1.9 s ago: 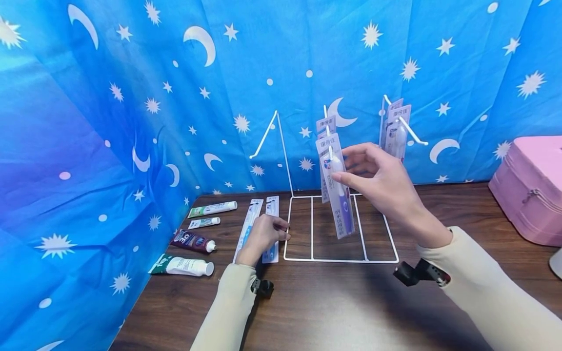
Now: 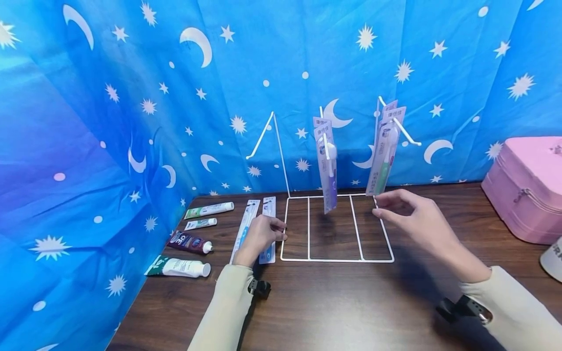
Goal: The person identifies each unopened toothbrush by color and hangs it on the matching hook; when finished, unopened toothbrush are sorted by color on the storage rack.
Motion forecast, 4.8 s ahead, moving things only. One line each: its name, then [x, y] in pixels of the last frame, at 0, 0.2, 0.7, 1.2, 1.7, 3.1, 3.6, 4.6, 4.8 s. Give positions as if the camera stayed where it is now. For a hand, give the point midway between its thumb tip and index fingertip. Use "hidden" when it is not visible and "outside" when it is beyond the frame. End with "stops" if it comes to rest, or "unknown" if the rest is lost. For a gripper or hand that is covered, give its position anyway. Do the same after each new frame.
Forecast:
left hand: [290, 232] [290, 232] [290, 232] [290, 231] [289, 231] [256, 197] [255, 203] [253, 207] [251, 205]
right hand: [380, 204] [389, 211] [393, 226] [389, 241] stops

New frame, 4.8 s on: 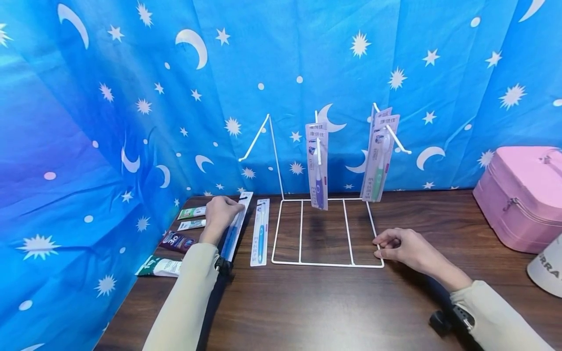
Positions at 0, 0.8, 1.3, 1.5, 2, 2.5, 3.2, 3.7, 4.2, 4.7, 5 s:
packaged blue toothbrush: [236, 227] [233, 218] [229, 205] [231, 203] [250, 206] [250, 204] [258, 188] [262, 174] [266, 167] [265, 164] [267, 162]
left hand: [244, 207] [233, 191] [224, 179] [225, 178] [243, 180] [245, 175] [255, 166] [261, 158] [264, 151] [264, 149] [256, 164]

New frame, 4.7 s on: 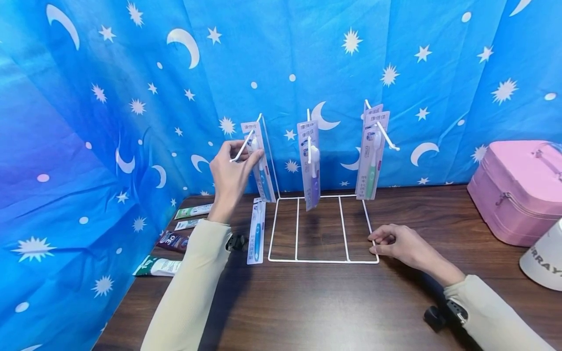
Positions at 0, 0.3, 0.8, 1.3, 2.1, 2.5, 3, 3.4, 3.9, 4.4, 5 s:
packaged blue toothbrush: [256, 231] [256, 231] [256, 231] [256, 231] [257, 230] [251, 228] [244, 223] [238, 215] [230, 202] [230, 201] [239, 209]
left hand: [257, 148] [251, 163] [249, 189] [257, 201] [263, 209] [254, 207] [244, 196] [235, 186] [224, 173] [221, 168] [231, 175]

